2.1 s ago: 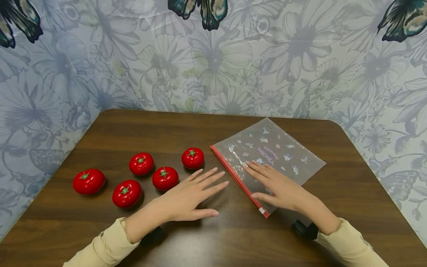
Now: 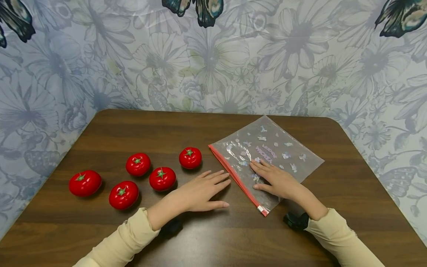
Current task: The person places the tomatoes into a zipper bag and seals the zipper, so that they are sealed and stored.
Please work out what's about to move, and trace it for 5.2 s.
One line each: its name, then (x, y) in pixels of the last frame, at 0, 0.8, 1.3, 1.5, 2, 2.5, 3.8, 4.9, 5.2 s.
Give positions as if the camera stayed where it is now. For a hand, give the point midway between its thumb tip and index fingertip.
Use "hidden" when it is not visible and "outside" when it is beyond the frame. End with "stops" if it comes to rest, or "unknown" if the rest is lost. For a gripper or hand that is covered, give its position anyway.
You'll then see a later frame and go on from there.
left hand: (230, 194) (235, 194) (243, 192) (237, 188) (239, 183) (245, 176) (236, 186) (235, 177) (206, 165)

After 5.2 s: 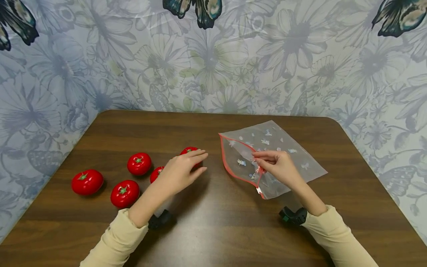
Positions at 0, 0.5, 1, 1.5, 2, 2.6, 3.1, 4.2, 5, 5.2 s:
red tomato: (125, 194) (125, 194) (125, 194) (125, 195) (122, 190) (141, 165) (177, 156) (238, 169) (242, 172) (243, 172)
left hand: (206, 163) (138, 171) (123, 189) (124, 195) (117, 189) (137, 163) (175, 156) (240, 168) (237, 169) (236, 170)

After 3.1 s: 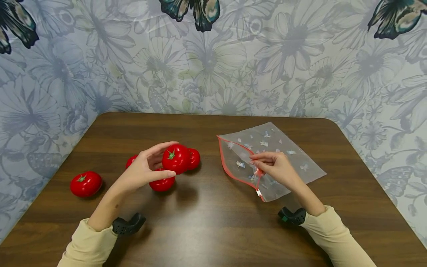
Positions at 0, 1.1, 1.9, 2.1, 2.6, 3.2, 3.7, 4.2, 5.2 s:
red tomato: (176, 159) (237, 171) (241, 174) (242, 173) (251, 174) (267, 181) stops
left hand: (175, 158) (239, 170) (236, 171) (235, 172) (244, 173) (256, 184) (253, 186) (228, 181) (163, 169)

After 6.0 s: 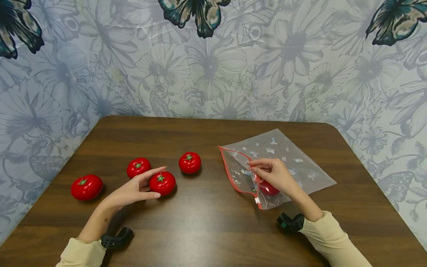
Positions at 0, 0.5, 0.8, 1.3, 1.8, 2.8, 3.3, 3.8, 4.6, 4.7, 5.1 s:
red tomato: (162, 183) (165, 183) (172, 185) (192, 188) (217, 180) (235, 179) (242, 182) (243, 182) (254, 184) (255, 184) (259, 184)
left hand: (161, 181) (161, 183) (169, 185) (189, 187) (215, 179) (233, 178) (241, 180) (234, 180) (245, 181) (245, 182) (249, 184)

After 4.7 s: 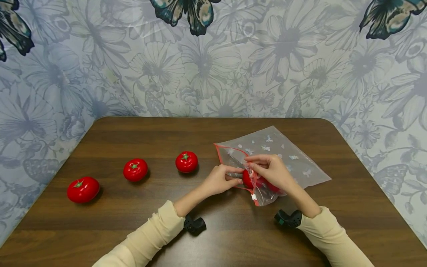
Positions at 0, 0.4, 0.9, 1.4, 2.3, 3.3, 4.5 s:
red tomato: (253, 179) (257, 179) (267, 178) stops
left hand: (243, 177) (247, 179) (255, 184) (239, 177) (182, 152) (185, 158) (186, 159)

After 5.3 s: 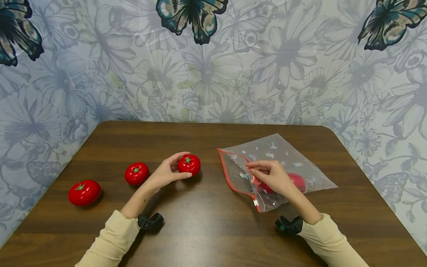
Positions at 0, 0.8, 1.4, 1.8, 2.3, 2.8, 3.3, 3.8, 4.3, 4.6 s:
red tomato: (189, 165) (193, 161) (207, 158) (224, 163) (235, 175) (242, 178) (244, 179) (245, 179) (250, 179) (258, 179)
left hand: (189, 164) (193, 160) (208, 157) (225, 161) (236, 173) (244, 177) (246, 178) (235, 179) (241, 180) (249, 181)

